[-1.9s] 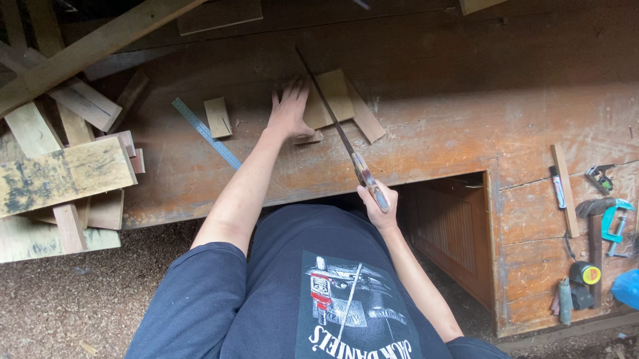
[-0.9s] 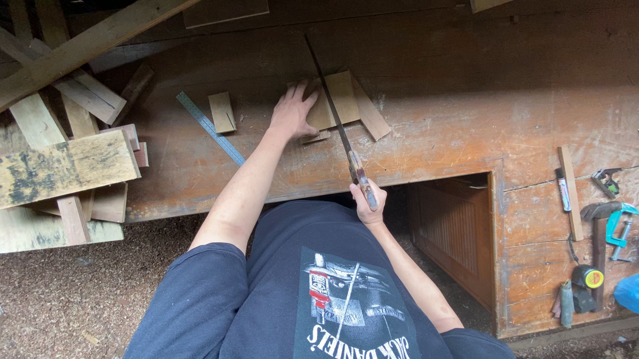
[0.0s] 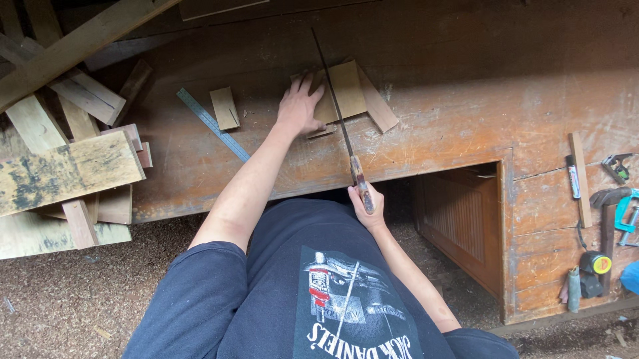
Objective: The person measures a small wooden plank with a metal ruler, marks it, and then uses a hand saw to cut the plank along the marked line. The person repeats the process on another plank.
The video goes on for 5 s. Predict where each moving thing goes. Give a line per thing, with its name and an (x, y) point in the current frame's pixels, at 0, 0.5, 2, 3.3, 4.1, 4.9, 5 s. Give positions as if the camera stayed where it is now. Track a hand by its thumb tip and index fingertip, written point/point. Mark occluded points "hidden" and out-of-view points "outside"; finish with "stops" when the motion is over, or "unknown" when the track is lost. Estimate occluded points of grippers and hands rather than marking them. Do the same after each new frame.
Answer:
hand saw: (346, 138) (344, 128) (341, 129) (342, 114) (343, 124) (351, 144) (346, 132)
right hand: (351, 188)/(355, 193) (345, 180)/(351, 187) (346, 181)/(352, 186) (341, 168)/(347, 174) (343, 182)/(349, 187) (354, 195)/(359, 200) (349, 183)/(354, 188)

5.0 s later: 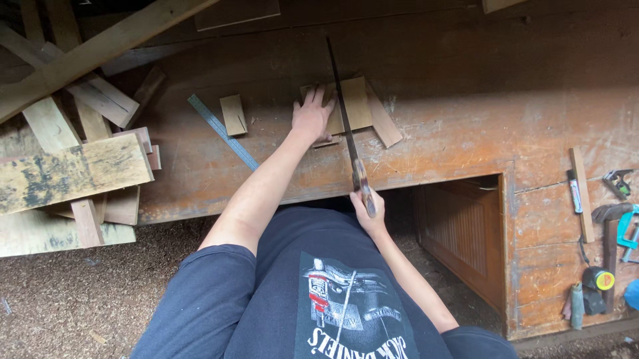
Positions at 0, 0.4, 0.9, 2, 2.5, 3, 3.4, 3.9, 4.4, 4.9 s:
hand saw: (351, 143) (352, 147) (348, 124) (346, 124) (350, 136) (351, 144) (347, 121) (348, 122) (351, 125) (352, 147)
right hand: (352, 193)/(357, 198) (352, 198)/(358, 204) (345, 178)/(351, 185) (346, 175)/(351, 182) (349, 188)/(354, 193) (352, 193)/(359, 200) (350, 170)/(355, 176) (350, 173)/(355, 182) (350, 176)/(356, 184) (354, 194)/(360, 202)

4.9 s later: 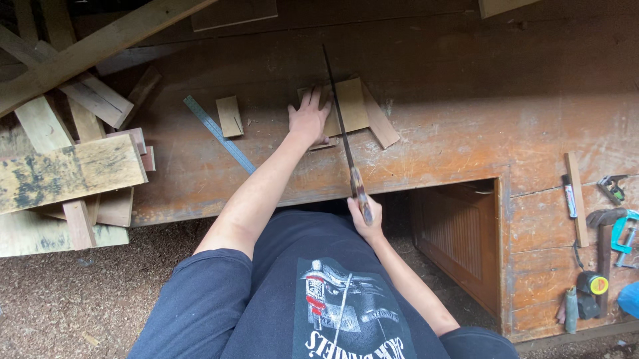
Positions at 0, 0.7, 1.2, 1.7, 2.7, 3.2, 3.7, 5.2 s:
hand saw: (347, 150) (346, 125) (355, 158) (347, 121) (386, 158) (400, 146) (431, 86) (400, 58)
square wooden plank: (338, 108) (341, 103) (343, 104) (344, 104) (343, 111) (337, 118) (360, 114) (352, 104)
left hand: (328, 143)/(332, 92) (328, 140)/(333, 89) (329, 139)/(334, 89) (332, 139)/(334, 90) (333, 106)/(331, 91) (327, 103)/(322, 95) (334, 104)/(332, 107) (360, 111)/(322, 83)
right hand: (350, 196)/(356, 204) (348, 177)/(354, 183) (357, 211)/(364, 217) (350, 171)/(356, 176) (415, 209)/(417, 220) (433, 208)/(433, 221) (396, 138)/(410, 148) (378, 100)/(396, 111)

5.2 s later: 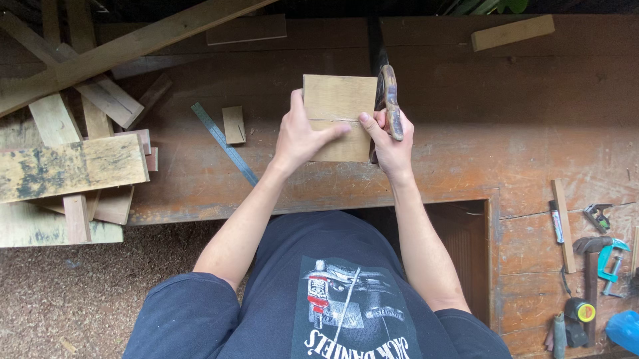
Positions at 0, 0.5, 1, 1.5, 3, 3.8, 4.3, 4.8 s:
hand saw: (384, 80) (394, 81) (402, 89) (404, 96) (353, 152) (404, 126) (394, 113) (392, 122)
left hand: (346, 124)/(313, 97) (315, 95)/(320, 110) (341, 133)/(330, 106) (331, 139)/(345, 138) (331, 130)/(314, 99) (326, 151)/(327, 101) (326, 154)/(328, 104) (331, 157)/(335, 111)
right hand: (363, 116)/(379, 127) (370, 103)/(380, 120) (379, 121)/(386, 135) (386, 138)/(398, 142) (359, 197)/(367, 210) (383, 165)/(391, 161) (374, 161)/(385, 157) (376, 162)/(386, 164)

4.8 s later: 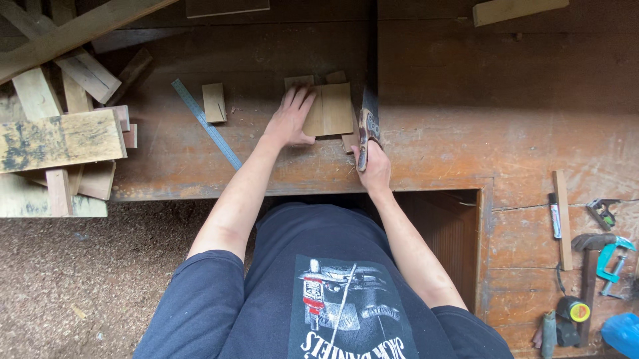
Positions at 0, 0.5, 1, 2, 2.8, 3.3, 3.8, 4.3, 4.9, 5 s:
hand saw: (369, 105) (336, 125) (333, 129) (324, 127) (324, 134) (325, 137) (329, 145) (327, 142) (329, 143) (332, 146)
left hand: (311, 141)/(313, 91) (317, 138)/(312, 96) (316, 138)/(317, 91) (309, 135)/(301, 84) stops
right hand: (353, 147)/(363, 150) (336, 168)/(346, 176) (330, 177)/(340, 188) (322, 181)/(333, 190) (324, 185)/(333, 194) (323, 189)/(333, 198) (326, 196)/(334, 204) stops

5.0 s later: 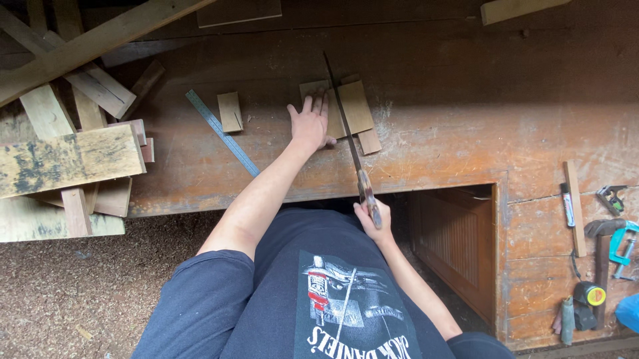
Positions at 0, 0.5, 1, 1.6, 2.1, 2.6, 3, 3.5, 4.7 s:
hand saw: (355, 155) (358, 158) (347, 128) (350, 133) (354, 149) (352, 136) (353, 149) (352, 147) (359, 150)
left hand: (333, 145)/(322, 95) (333, 144)/(324, 95) (329, 142)/(324, 101) (324, 145)/(332, 116) stops
right hand: (354, 204)/(364, 212) (358, 206)/(367, 214) (348, 178)/(357, 186) (346, 183)/(358, 191) (352, 203)/(364, 211) (351, 190)/(363, 198) (354, 201)/(366, 209) (352, 199)/(364, 208) (358, 203)/(369, 212)

